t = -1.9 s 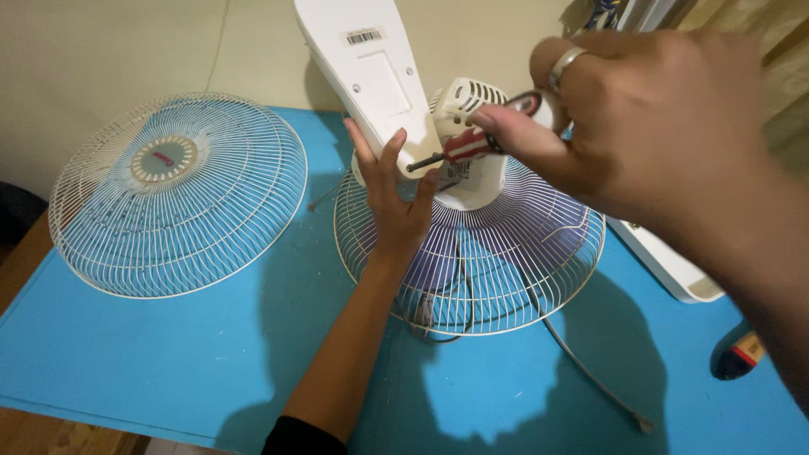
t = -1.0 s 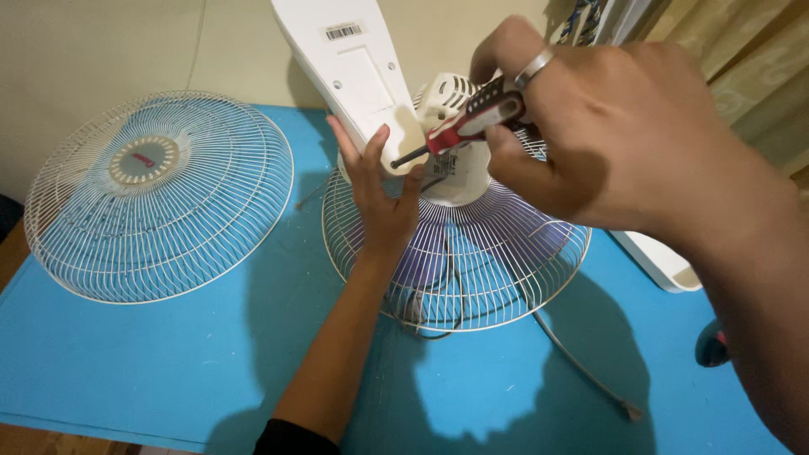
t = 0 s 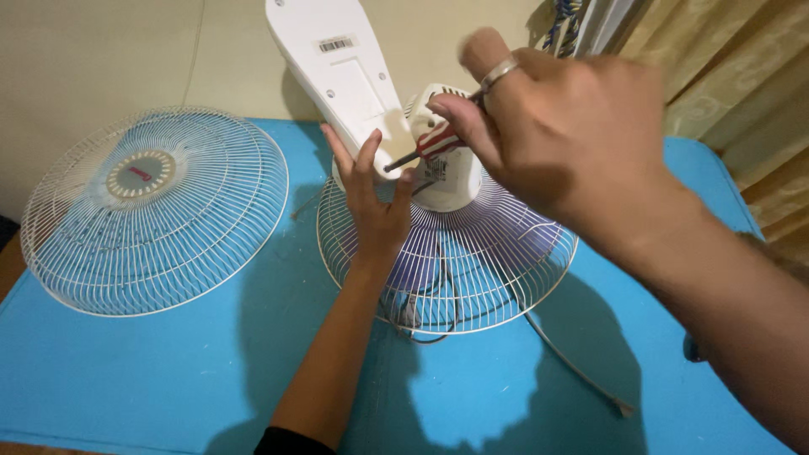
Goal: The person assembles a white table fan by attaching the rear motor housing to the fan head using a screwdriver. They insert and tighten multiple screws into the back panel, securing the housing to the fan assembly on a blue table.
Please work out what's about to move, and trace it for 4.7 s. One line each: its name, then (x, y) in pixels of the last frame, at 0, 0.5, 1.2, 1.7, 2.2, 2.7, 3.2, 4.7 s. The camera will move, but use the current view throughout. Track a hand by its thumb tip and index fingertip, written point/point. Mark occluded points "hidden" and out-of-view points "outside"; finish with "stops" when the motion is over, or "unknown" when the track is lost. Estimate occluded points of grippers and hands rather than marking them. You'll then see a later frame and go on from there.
right hand: (440, 107)/(493, 79) (455, 136)/(509, 95) (449, 128)/(504, 104) (444, 142)/(475, 76) (435, 140)/(484, 91) (465, 141)/(473, 79) (445, 144)/(483, 92) (451, 139)/(499, 92)

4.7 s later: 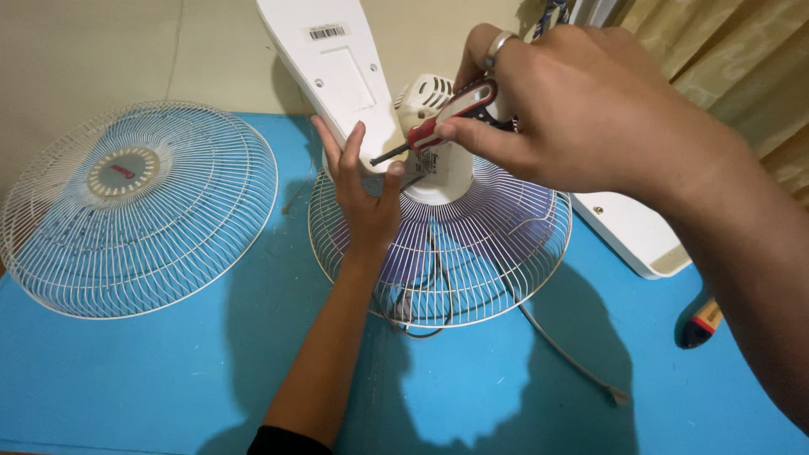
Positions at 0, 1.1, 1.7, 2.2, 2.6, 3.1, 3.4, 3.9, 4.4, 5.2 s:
red, white and black flag-pattern screwdriver: (442, 123) (486, 163) (447, 200) (457, 226) (610, 213) (719, 231) (694, 245) (693, 240) (712, 216) (582, 232)
white fan base with barcode panel: (336, 70) (352, 118) (371, 188) (369, 220) (339, 238) stops
small metal screw: (373, 162) (319, 210) hidden hidden hidden hidden hidden hidden hidden hidden
small metal screw: hidden hidden hidden hidden hidden hidden hidden hidden (665, 203) (546, 195)
left hand: (402, 164)/(360, 127) (354, 198)/(301, 167) (351, 233)/(306, 201) (376, 239)/(354, 208) (562, 251)/(571, 223) (643, 253)/(638, 255) (654, 277)/(645, 269) (647, 256)/(647, 258) (662, 204)/(654, 191) (419, 150)/(396, 115)
right hand: (446, 132)/(494, 83) (526, 161)/(526, 149) (483, 192)/(480, 185) (475, 205)/(478, 209) (636, 154)/(617, 179) (693, 220)/(706, 217) (677, 259)/(687, 234) (674, 252)/(695, 224) (670, 208)/(681, 195) (548, 205)/(552, 205)

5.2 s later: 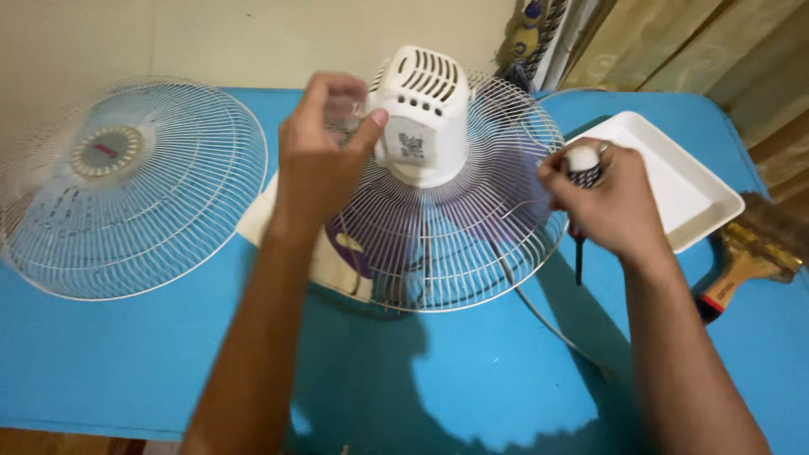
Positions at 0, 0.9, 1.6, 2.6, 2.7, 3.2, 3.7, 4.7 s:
red, white and black flag-pattern screwdriver: (580, 202) (557, 127) (429, 158) (426, 243) (457, 218) (379, 202) (344, 180) (365, 175)
white fan base with barcode panel: (316, 253) (303, 300) (314, 332) (340, 308) (344, 284) (180, 146) (165, 125) (271, 106)
fan head with white motor housing, grille and purple blades: (427, 164) (383, 135) (290, 155) (308, 171) stops
small metal screw: hidden hidden hidden hidden hidden (242, 299) (209, 279) (221, 260)
small metal screw: (540, 163) hidden hidden hidden hidden (315, 152) (319, 141) (326, 119)
left hand: (393, 124)/(364, 86) (384, 134)/(285, 40) (333, 102)/(222, 83) (389, 341)/(374, 272) (385, 315)/(358, 250) (68, 122)/(107, 87) (68, 99)/(101, 68) (188, 62)/(216, 32)
right hand: (542, 175)/(548, 174) (539, 78)/(540, 82) (394, 134)/(399, 135) (386, 246)/(392, 238) (409, 210)/(417, 202) (328, 162)/(333, 162) (296, 133)/(300, 130) (331, 132)/(338, 128)

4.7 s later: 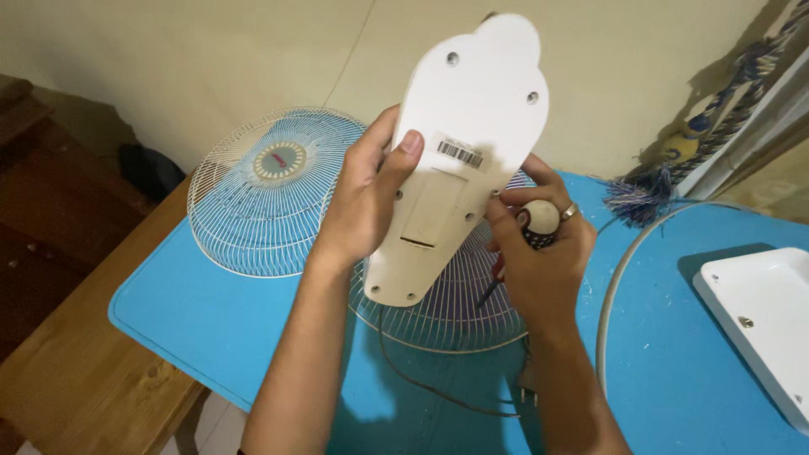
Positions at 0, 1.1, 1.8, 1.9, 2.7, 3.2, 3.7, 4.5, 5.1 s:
red, white and black flag-pattern screwdriver: (513, 253) (478, 281) (475, 276) (476, 274) (474, 274) (471, 276) (466, 280) (462, 277) (508, 265)
white fan base with barcode panel: (449, 171) (404, 138) (371, 157) (372, 157) (369, 162) (367, 165) (365, 168) (362, 168) (379, 181)
small metal screw: (374, 289) (408, 263) hidden hidden hidden hidden hidden hidden hidden
small metal screw: (494, 195) (439, 241) (432, 259) (433, 257) (430, 252) (429, 251) (426, 253) (426, 246) (430, 244)
left hand: (418, 133)/(437, 110) (373, 156)/(331, 127) (429, 264)/(426, 252) (427, 263)/(422, 250) (425, 260)/(423, 245) (423, 255)/(425, 240) (422, 255)/(421, 242) (418, 252)/(421, 241) (424, 244)/(422, 240)
right hand: (494, 206)/(502, 205) (446, 251)/(449, 250) (433, 271)/(438, 255) (434, 269)/(440, 255) (431, 272)/(430, 229) (430, 273)/(428, 227) (428, 275)/(424, 228) (426, 272)/(421, 226) (478, 234)/(485, 232)

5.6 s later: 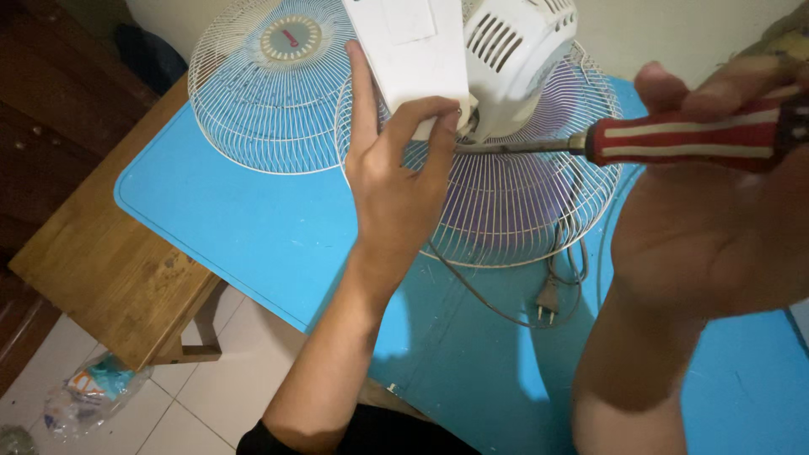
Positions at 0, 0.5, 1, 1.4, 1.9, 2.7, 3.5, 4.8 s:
red, white and black flag-pattern screwdriver: (657, 140) (671, 136) (664, 139) (655, 145) (656, 138) (628, 101) (626, 26) (582, 53)
white fan base with barcode panel: (407, 25) (408, 2) outside outside outside outside outside outside
right hand: (708, 142)/(756, 112) (715, 154)/outside (693, 152)/outside (679, 152)/outside (657, 143)/outside (599, 103)/(777, 35) outside (567, 39)/outside

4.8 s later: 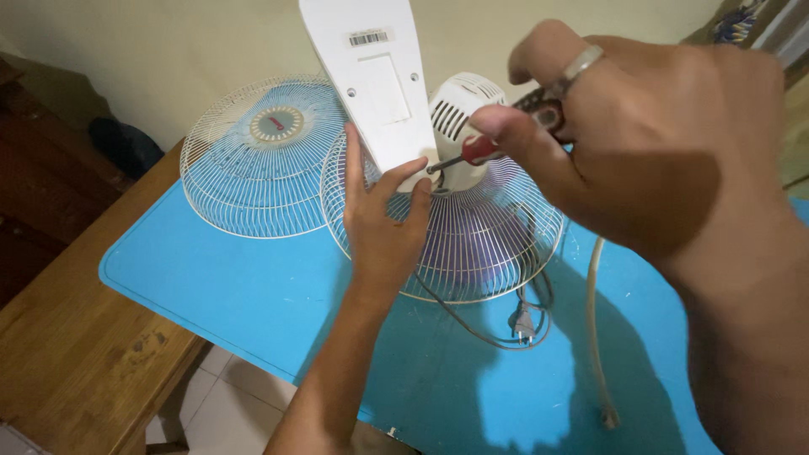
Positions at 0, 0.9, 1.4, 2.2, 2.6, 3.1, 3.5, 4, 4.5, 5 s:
red, white and black flag-pattern screwdriver: (506, 136) (484, 133) (490, 118) (460, 140) (445, 154) (448, 150) (441, 147) (451, 133) (444, 149) (463, 127)
white fan base with barcode panel: (377, 78) (377, 85) (394, 72) (387, 74) stops
small metal screw: (429, 169) (436, 175) (432, 175) (424, 176) stops
right hand: (496, 130)/(552, 86) (500, 137)/(537, 76) (502, 101)/(549, 65) (460, 114)/(546, 99) (455, 109)/(472, 57) (453, 107)/(488, 46) (416, 102)/(482, 59) (432, 102)/(503, 77) (445, 121)/(446, 97) (467, 99)/(517, 75)

